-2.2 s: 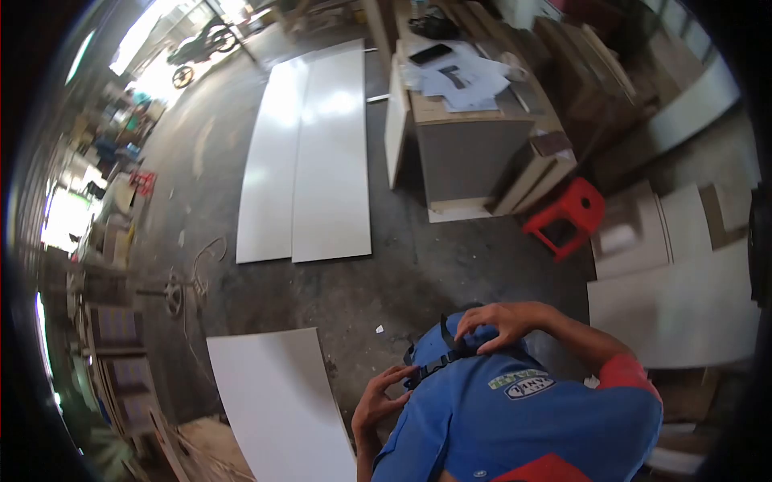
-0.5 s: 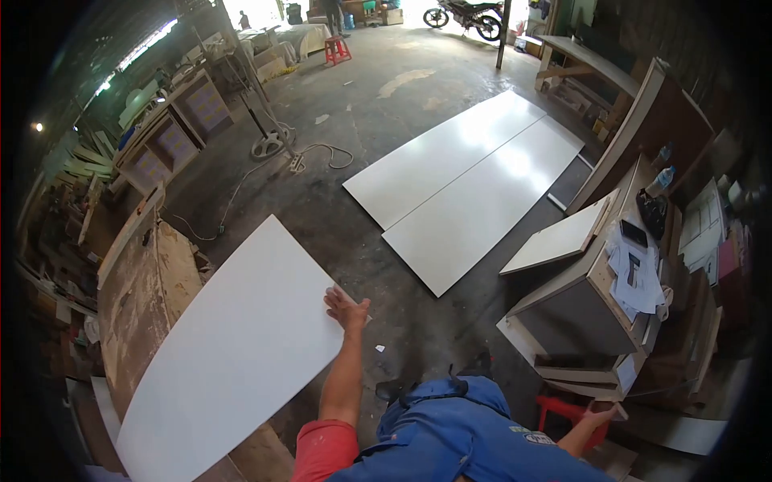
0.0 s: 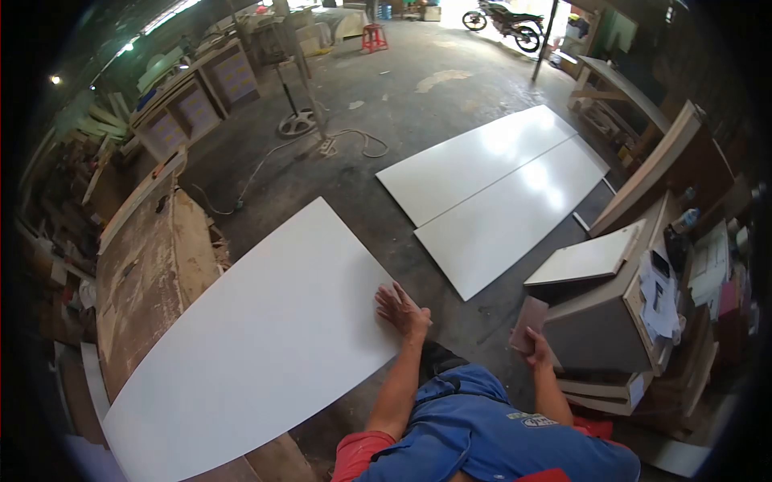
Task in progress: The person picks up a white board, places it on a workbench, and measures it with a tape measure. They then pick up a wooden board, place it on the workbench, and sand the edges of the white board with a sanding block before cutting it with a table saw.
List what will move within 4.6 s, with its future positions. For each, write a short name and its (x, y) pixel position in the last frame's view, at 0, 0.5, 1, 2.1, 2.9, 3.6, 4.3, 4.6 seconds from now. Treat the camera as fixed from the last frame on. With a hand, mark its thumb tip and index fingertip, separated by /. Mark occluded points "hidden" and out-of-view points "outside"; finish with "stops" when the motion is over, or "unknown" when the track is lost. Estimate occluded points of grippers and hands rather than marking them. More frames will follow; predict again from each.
sanding block: (528, 324) (380, 291) (317, 346) (246, 279) (277, 269) (247, 283) (304, 325) (328, 360)
left hand: (423, 305)/(392, 278) (341, 357)/(310, 331) (235, 370)/(214, 374) unknown
right hand: (529, 324)/(523, 320) (381, 274)/(373, 284) (309, 339)/(309, 326) (252, 288)/(249, 275) (264, 253)/(259, 258) (250, 303)/(244, 288) (297, 324)/(299, 311) (319, 349)/(319, 335)

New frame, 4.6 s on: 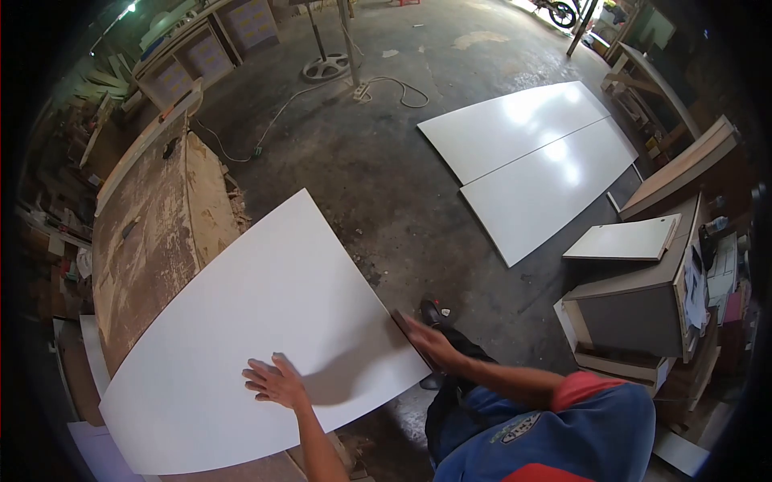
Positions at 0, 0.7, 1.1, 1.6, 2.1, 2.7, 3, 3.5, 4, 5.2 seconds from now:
sanding block: (413, 339) (348, 247) (370, 276) (341, 236) (426, 360) (407, 338) (314, 196) (357, 264) (428, 363) (332, 227)
left hand: (275, 356)/(249, 361) (270, 352)/(248, 361) (272, 355)/(249, 362) (271, 353)/(248, 361) (272, 350)/(254, 359) (285, 357)/(261, 360) (285, 356)/(260, 357) (284, 355)/(260, 356) (287, 357)/(267, 360) (284, 357)/(260, 355)
right hand: (406, 327)/(400, 307) (343, 242)/(340, 230) (363, 269)/(360, 254) (331, 224)/(328, 212) (423, 355)/(417, 335) (416, 348)/(406, 332) (304, 183)/(306, 179) (351, 255)/(346, 245) (426, 359)/(418, 340) (327, 222)/(327, 213)

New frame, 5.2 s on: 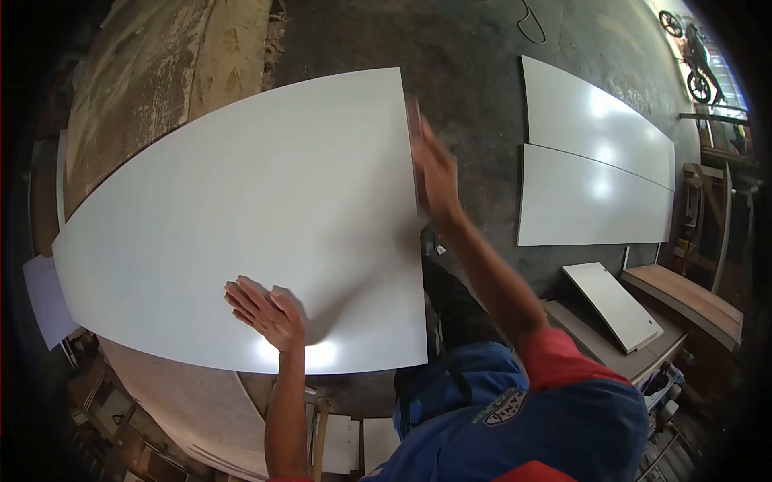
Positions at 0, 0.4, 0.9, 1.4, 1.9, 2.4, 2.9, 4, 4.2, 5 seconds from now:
large white board: (259, 223) (259, 223) (259, 223) (246, 241) (253, 231) (295, 315) (398, 439) outside stops
sanding block: (416, 151) (427, 246) (497, 366) (528, 292) (402, 87) (435, 350) (501, 387) (552, 438) hidden hidden
left hand: (271, 290)/(240, 278) (275, 287)/(242, 279) (429, 301)/(426, 270) (400, 66)/(370, 43) (345, 330)/(313, 319) (350, 333)/(317, 321) (383, 370)/(392, 354) (428, 390)/(422, 390) (451, 392)/(442, 388) (331, 377)/(330, 366)
right hand: (417, 143)/(417, 123) (429, 242)/(430, 214) (494, 372)/(502, 359) (528, 297)/(528, 284) (414, 60)/(395, 67) (426, 334)/(411, 326) (510, 385)/(503, 371) (555, 443)/(552, 442) (544, 426)/(546, 425) (532, 311)/(528, 303)

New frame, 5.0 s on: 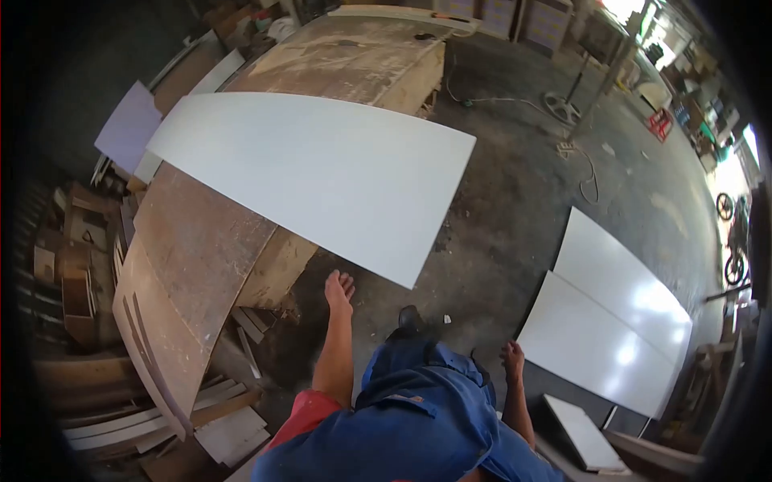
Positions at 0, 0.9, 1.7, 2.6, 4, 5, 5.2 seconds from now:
large white board: (332, 169) (395, 121) (400, 115) (410, 125) (395, 61) (388, 75) (389, 82)
black tape measure: (425, 36) (425, 36) (425, 36) (425, 36) (425, 36) (455, 19) (456, 19)
left hand: (338, 269)/(340, 269) (434, 192)/(433, 198) (368, 168)/(373, 171) (422, 168)/(425, 180) (422, 108)/(424, 114) (435, 111)/(436, 128) (432, 118)/(434, 138)
right hand: (504, 340)/(503, 339) (513, 142)/(507, 151) (571, 149)/(573, 152) (535, 99)/(534, 98) (438, 51)/(444, 59) (453, 19)/(454, 16) (457, 20)/(458, 16)

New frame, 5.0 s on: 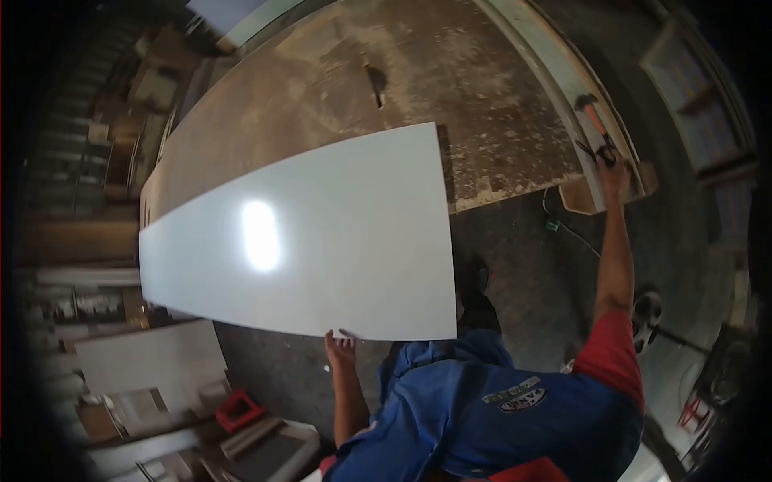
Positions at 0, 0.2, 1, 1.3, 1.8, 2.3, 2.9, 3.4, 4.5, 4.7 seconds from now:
large white board: (320, 235) (317, 245) (321, 246) (358, 242) (405, 218) (371, 211) (373, 207) (375, 197) (369, 192) (372, 188)
left hand: (327, 327)/(331, 328) (312, 332)/(317, 335) (250, 316)/(255, 315) (280, 319)/(285, 320) (335, 303)/(335, 303) (241, 305)/(251, 301) (241, 302)/(252, 297) (242, 297)/(252, 293) (244, 301)/(256, 297) (240, 304)/(255, 295)
right hand: (600, 152)/(613, 146) (596, 173)/(608, 163) (464, 319)/(457, 321) (540, 297)/(529, 303) (594, 245)/(586, 250) (486, 277)/(483, 272) (490, 263)/(491, 262) (492, 241)/(493, 245) (497, 240)/(499, 243) (496, 239)/(499, 242)

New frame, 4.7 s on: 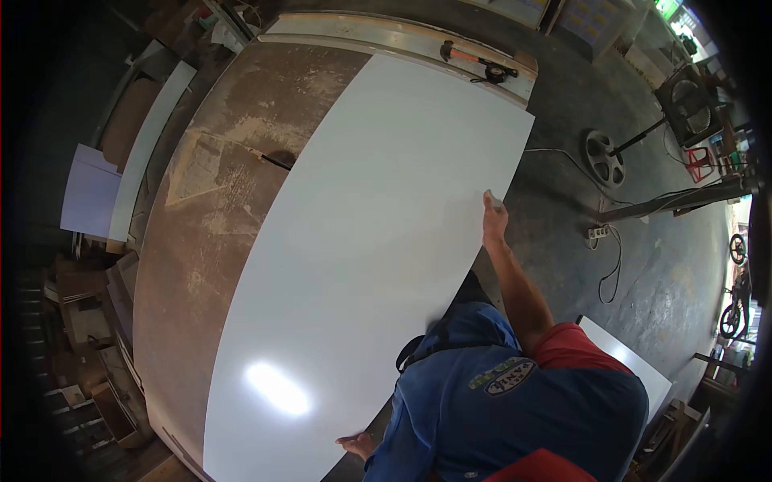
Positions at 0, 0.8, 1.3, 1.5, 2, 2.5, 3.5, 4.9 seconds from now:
large white board: (356, 247) (356, 269) (345, 273) (349, 267) (388, 205) (403, 183) (415, 174) hidden
left hand: (332, 444)/(335, 425) (340, 436)/(347, 426) (337, 438)/(342, 423) (337, 436)/(339, 421) (385, 372)/(377, 363) (415, 304)/(409, 296) (418, 303)/(412, 297) unknown
right hand: (485, 190)/(485, 193) (488, 190)/(487, 195) (487, 188)/(487, 195) (490, 185)/(493, 193) (523, 114)/(520, 122) (522, 107)/(516, 116) (521, 109)/(517, 117) (493, 136)/(489, 137)

